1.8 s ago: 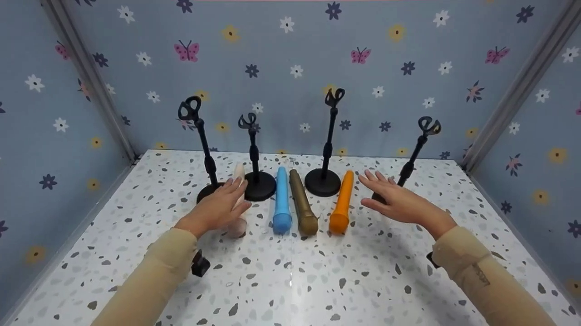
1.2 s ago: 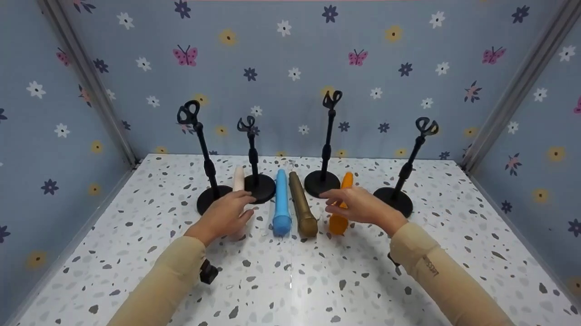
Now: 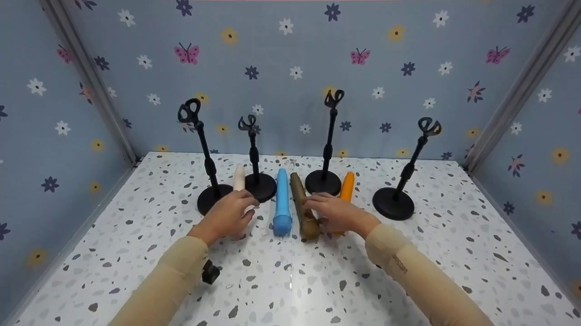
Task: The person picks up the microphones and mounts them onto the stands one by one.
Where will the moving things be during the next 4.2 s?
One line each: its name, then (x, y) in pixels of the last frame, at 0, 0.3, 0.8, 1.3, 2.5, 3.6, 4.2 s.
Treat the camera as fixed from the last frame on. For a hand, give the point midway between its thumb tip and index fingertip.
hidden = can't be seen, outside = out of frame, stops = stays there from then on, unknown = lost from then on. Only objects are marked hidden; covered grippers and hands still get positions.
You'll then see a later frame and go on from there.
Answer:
gold microphone: (303, 206) (307, 210) (310, 215) (309, 213) (338, 181) (361, 189) (356, 190)
left hand: (250, 205) (250, 206) (253, 207) (254, 207) (259, 204) (256, 193) (247, 168)
right hand: (306, 213) (304, 211) (307, 218) (304, 214) (331, 159) (342, 181) (340, 175)

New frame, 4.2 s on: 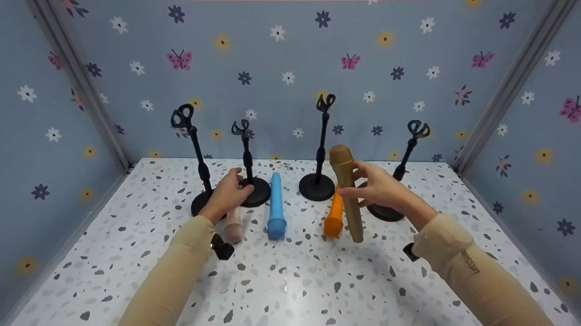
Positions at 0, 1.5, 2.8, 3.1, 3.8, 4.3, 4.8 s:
gold microphone: (349, 192) (347, 202) (350, 205) (351, 205) (355, 198) (360, 197) (368, 198)
black microphone stand: (248, 164) (249, 167) (270, 193) (284, 203) (313, 216) (321, 216) (322, 216)
blue microphone: (276, 206) (276, 206) (297, 207) (304, 207) (308, 202) stops
left hand: (241, 172) (246, 157) (270, 188) (284, 197) (314, 212) (323, 212) (323, 209)
right hand: (332, 177) (331, 186) (334, 190) (334, 190) (340, 182) (344, 183) (349, 185)

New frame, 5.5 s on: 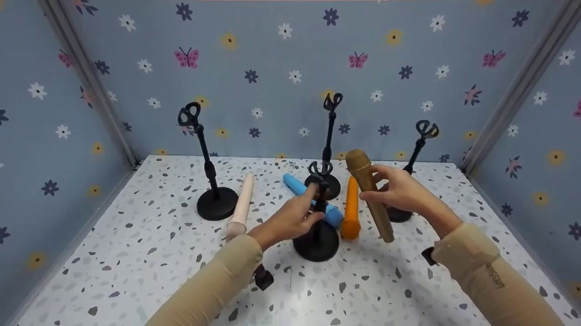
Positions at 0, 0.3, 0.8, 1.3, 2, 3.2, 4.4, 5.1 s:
gold microphone: (371, 195) (367, 190) (367, 176) (383, 142) (394, 119) (344, 137) (334, 135) (340, 133)
left hand: (319, 200) (319, 199) (320, 200) (319, 200) (319, 201) (321, 200) (320, 199) (327, 190)
right hand: (353, 181) (350, 179) (354, 167) (373, 132) (376, 112) (327, 132) (318, 140) (322, 133)

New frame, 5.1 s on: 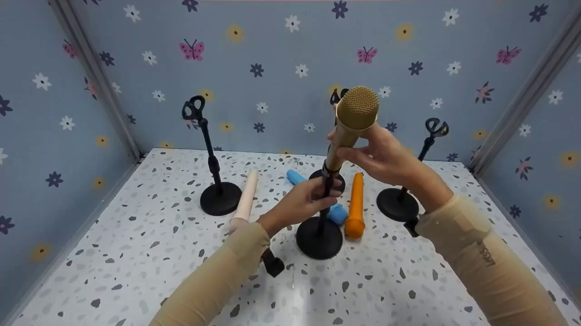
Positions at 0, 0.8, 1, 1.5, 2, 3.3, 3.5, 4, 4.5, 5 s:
gold microphone: (348, 130) (330, 125) (330, 134) (341, 151) (338, 152) (338, 161) stops
right hand: (329, 130) (315, 130) (316, 141) (326, 151) (332, 142) (330, 155) stops

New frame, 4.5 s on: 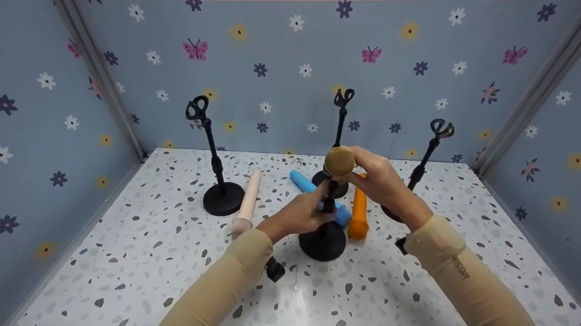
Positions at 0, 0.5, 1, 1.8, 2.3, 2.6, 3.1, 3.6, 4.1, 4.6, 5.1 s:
right hand: (330, 162) (333, 160) (352, 169) (319, 237) stops

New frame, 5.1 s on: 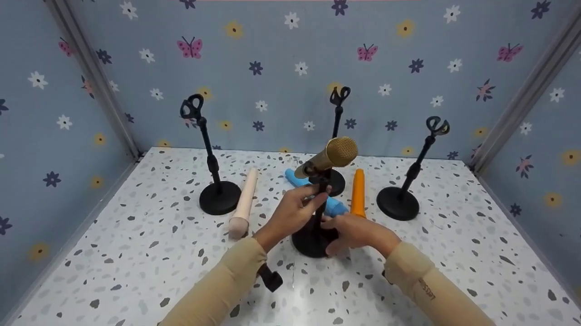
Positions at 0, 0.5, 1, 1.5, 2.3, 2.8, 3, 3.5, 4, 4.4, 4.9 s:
gold microphone: (328, 158) (333, 140) (335, 132) stops
left hand: (324, 189) (324, 175) (325, 167) stops
right hand: (316, 235) (316, 234) (316, 235) (317, 235) (315, 234) (312, 203) stops

